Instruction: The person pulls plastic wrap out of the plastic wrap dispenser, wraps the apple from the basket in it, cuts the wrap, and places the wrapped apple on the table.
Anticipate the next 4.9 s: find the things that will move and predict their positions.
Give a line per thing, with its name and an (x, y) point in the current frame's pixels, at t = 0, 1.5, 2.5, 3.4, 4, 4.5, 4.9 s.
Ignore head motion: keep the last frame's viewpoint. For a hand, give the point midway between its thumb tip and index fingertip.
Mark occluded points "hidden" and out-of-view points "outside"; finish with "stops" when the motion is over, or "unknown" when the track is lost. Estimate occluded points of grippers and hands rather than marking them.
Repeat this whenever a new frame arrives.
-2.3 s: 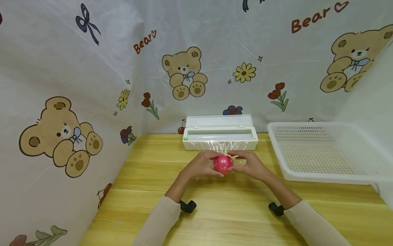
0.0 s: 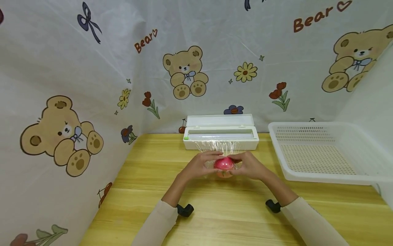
red apple: (224, 166) (223, 163) (223, 160) (223, 156) stops
left hand: (225, 166) (226, 164) (225, 160) (223, 155) stops
right hand: (229, 166) (230, 161) (230, 159) (231, 156) stops

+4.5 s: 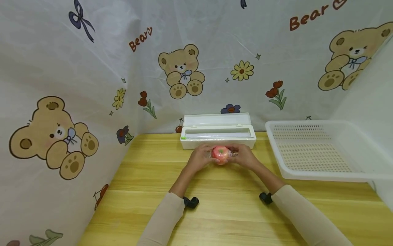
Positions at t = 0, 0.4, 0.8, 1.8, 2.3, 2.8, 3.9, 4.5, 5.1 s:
clear plastic wrap sheet: (218, 154) (217, 154) (216, 155) (213, 156) (213, 156) (207, 156) stops
left hand: (220, 154) (220, 154) (219, 154) (193, 137) (188, 135) stops
right hand: (228, 154) (227, 154) (227, 153) (228, 153) (227, 152) (229, 148) (206, 136) (195, 136) (190, 136)

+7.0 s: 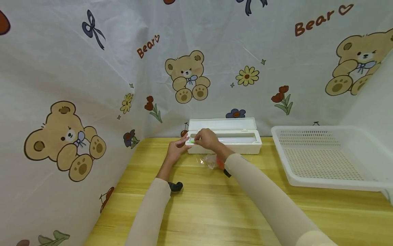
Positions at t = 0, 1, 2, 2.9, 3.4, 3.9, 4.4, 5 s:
green slide cutter: (193, 142) (197, 142) (199, 142) stops
right hand: (196, 143) (201, 143) (202, 143) (203, 143) (203, 143) (204, 143) stops

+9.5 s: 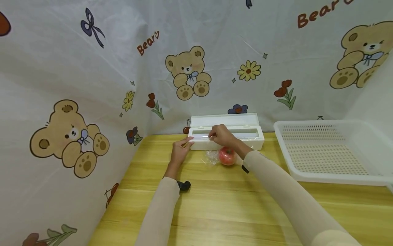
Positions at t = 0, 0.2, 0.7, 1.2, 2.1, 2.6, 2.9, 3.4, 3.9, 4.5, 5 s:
green slide cutter: (211, 139) (211, 138) (215, 138) (220, 138) (222, 138) (224, 138) (225, 138) (244, 137) (250, 137) (257, 136) (257, 137)
right hand: (213, 138) (214, 138) (217, 138) (223, 138) (225, 138) (226, 139) (231, 138) (247, 137) (254, 137) (261, 137) (261, 138)

